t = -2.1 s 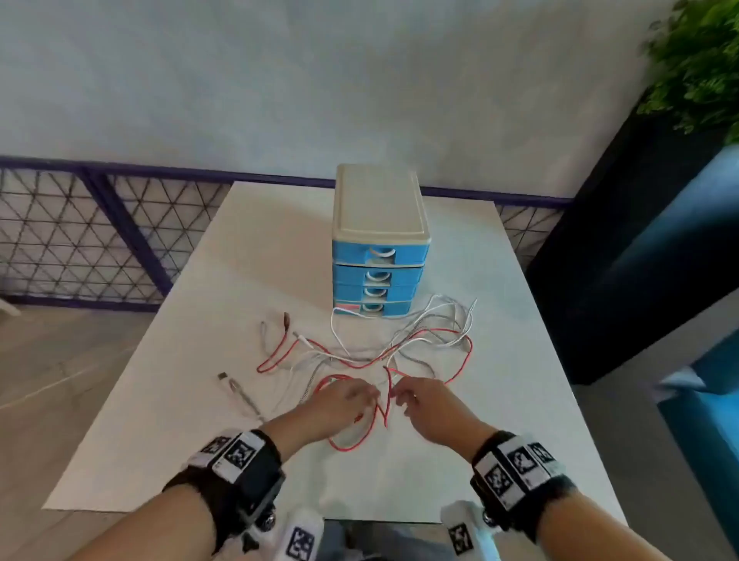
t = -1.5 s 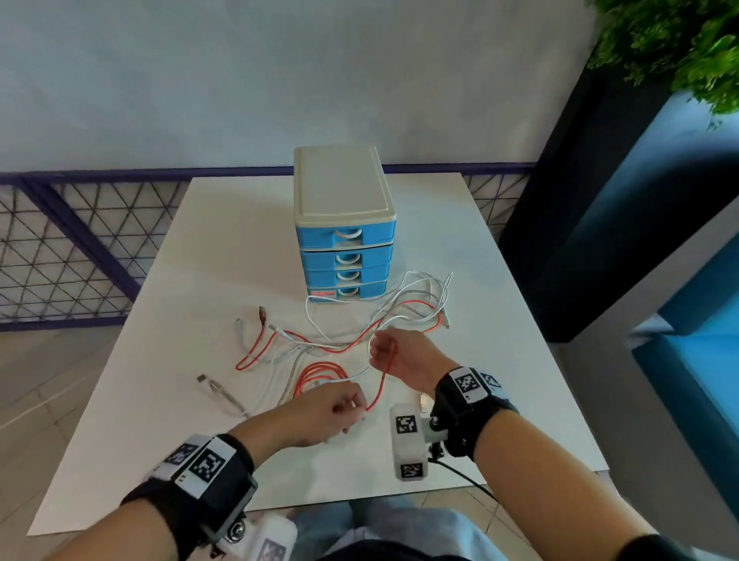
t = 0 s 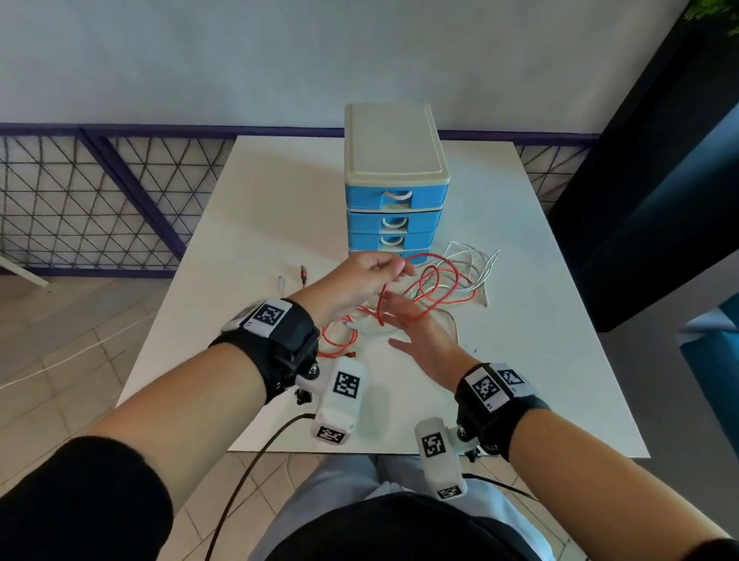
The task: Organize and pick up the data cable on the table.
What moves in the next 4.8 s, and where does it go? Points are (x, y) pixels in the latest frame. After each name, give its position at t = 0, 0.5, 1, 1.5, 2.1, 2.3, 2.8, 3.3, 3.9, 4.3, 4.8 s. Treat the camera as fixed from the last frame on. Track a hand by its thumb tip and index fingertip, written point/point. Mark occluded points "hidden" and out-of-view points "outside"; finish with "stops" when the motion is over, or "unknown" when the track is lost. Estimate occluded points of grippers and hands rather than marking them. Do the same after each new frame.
bunch of red, white and grey data cables: (416, 289) (407, 292) (400, 298) (392, 312) (408, 320) (404, 319) (416, 301) (425, 301) (435, 300) (438, 298) (437, 274)
left hand: (402, 262)/(414, 274) (353, 353)/(349, 349) (363, 330)/(366, 328) (383, 208)/(385, 202) (385, 339)/(380, 340) (367, 353)/(378, 351) (403, 215)/(380, 215) (413, 211)/(434, 217) (440, 359)/(455, 368) (438, 361)/(446, 367) (426, 133)/(437, 127)
right hand: (390, 303)/(374, 296) (395, 296)/(388, 311) (420, 275)/(414, 317) (378, 231)/(361, 248) (403, 255)/(385, 253) (418, 246)/(399, 252) (401, 235)/(381, 245) (407, 235)/(394, 247) (466, 226)/(452, 242) (469, 227)/(454, 242) (438, 169)/(412, 184)

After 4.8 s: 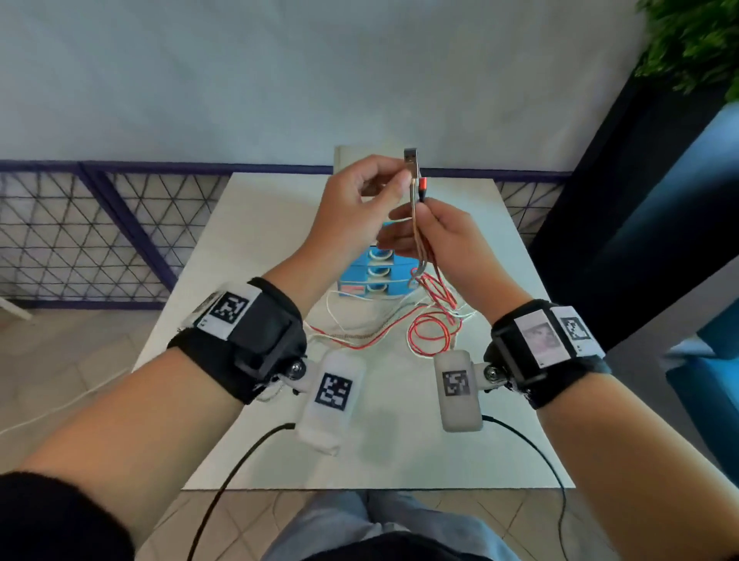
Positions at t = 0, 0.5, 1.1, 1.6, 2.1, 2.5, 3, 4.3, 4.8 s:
bunch of red, white and grey data cables: (418, 303) (421, 321) (417, 325) (401, 335) (393, 333) (394, 333) (399, 334) (414, 321) (415, 329)
left hand: (404, 175)/(413, 170) (408, 338)/(406, 344) (410, 282)/(407, 308) (344, 289)/(345, 292) (360, 254)/(342, 236) (279, 319)/(285, 321) (320, 338)/(313, 343) (311, 307)/(315, 330) (380, 313)/(371, 281)
right hand: (417, 206)/(393, 220) (436, 220)/(424, 236) (413, 259)/(413, 274) (412, 276)/(404, 291) (374, 263)/(363, 281) (386, 269)/(383, 282) (381, 284)/(380, 301) (416, 243)/(416, 260) (410, 235)/(401, 241)

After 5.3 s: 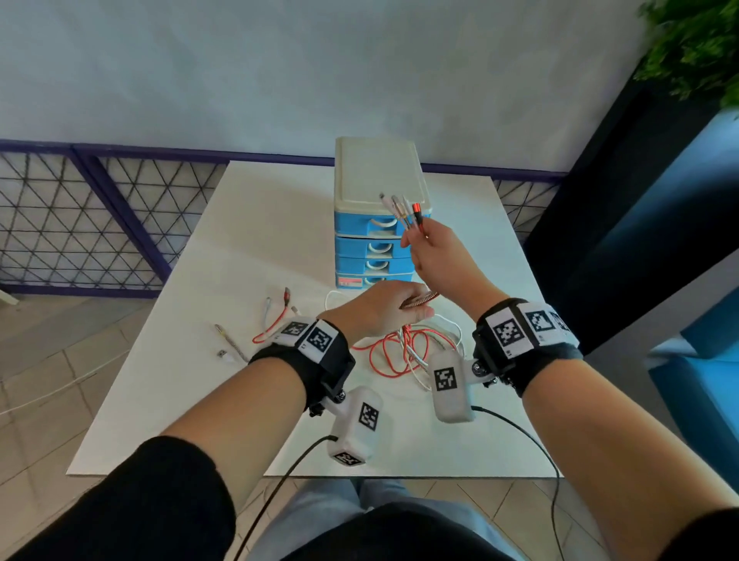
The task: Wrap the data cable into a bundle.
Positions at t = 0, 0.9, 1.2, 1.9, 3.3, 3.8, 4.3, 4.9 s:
bunch of red, white and grey data cables: (410, 330) (394, 324) (388, 318) (407, 316) (376, 332) (373, 328) (365, 328) (377, 326)
left hand: (431, 309)/(411, 313) (363, 302)/(371, 307) (331, 284)/(333, 295) (404, 337)/(404, 328) (389, 316)/(378, 323) (356, 305)/(369, 333) (334, 337)/(326, 349) (418, 268)/(416, 288)
right hand: (413, 230)/(404, 247) (465, 179)/(447, 194) (468, 186)/(451, 197) (443, 168)/(433, 176) (473, 173)/(459, 179) (506, 161)/(486, 166) (491, 152)/(479, 154) (443, 141)/(429, 159)

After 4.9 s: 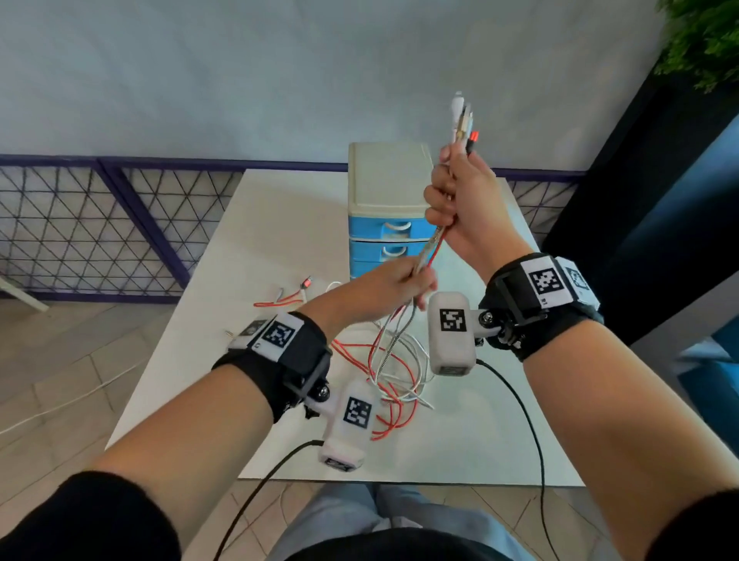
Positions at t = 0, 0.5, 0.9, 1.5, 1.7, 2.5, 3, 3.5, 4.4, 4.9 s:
bunch of red, white and grey data cables: (393, 330) (382, 334) (374, 322) (380, 304) (370, 288) (383, 259) (384, 263) (383, 279) (382, 271) (365, 317)
left hand: (433, 271)/(432, 291) (371, 361)/(366, 367) (363, 350)/(355, 363) (388, 264)/(388, 285) (372, 292)/(365, 300) (348, 333)/(343, 341) (402, 232)/(399, 260) (392, 222)/(391, 253) (357, 333)/(356, 347) (385, 313)/(377, 314)
right hand: (457, 143)/(444, 161) (496, 133)/(482, 152) (508, 107)/(491, 126) (378, 267)/(398, 286) (398, 228)/(422, 248) (471, 139)/(474, 177) (425, 192)/(426, 207) (422, 191)/(416, 224) (487, 127)/(471, 158) (344, 301)/(348, 306)

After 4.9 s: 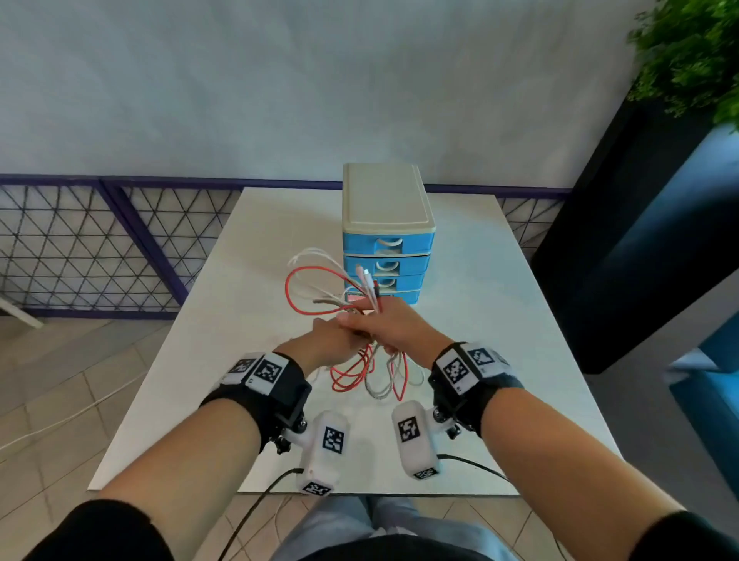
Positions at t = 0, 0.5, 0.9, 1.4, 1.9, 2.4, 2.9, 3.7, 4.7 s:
bunch of red, white and grey data cables: (358, 330) (371, 297) (378, 281) (401, 258) (390, 314) (370, 321) (390, 318) (390, 317) (384, 319)
left hand: (378, 326)/(371, 326) (361, 336)/(367, 338) (358, 339)/(348, 342) (316, 359)/(312, 361) (308, 288)/(326, 287) (352, 220)/(359, 202) (326, 251)/(336, 264) (364, 217)/(372, 213) (407, 230)/(412, 232)
right hand: (338, 314)/(342, 319) (386, 239)/(384, 269) (406, 208)/(401, 241) (453, 153)/(448, 190) (393, 257)/(408, 281) (356, 243)/(369, 264) (412, 217)/(408, 237) (384, 232)/(365, 250) (390, 195)/(383, 216)

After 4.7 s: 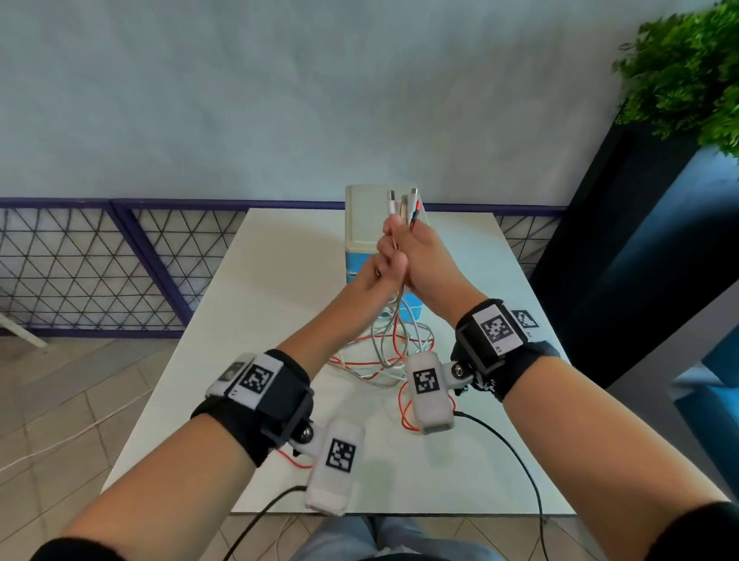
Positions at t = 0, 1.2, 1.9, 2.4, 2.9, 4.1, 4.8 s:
bunch of red, white and grey data cables: (387, 335) (386, 337) (393, 338) (391, 341) (387, 343) (375, 346) (385, 357)
left hand: (408, 250)/(413, 252) (404, 300)/(400, 329) (394, 298)/(392, 313) (398, 288)/(407, 289) (392, 286)/(382, 267) (374, 268)/(374, 298) (395, 291)/(391, 310)
right hand: (391, 217)/(384, 237) (430, 200)/(424, 213) (421, 237)/(404, 259) (392, 275)/(374, 282) (397, 311)/(368, 299) (389, 285)/(388, 292) (397, 235)/(402, 274)

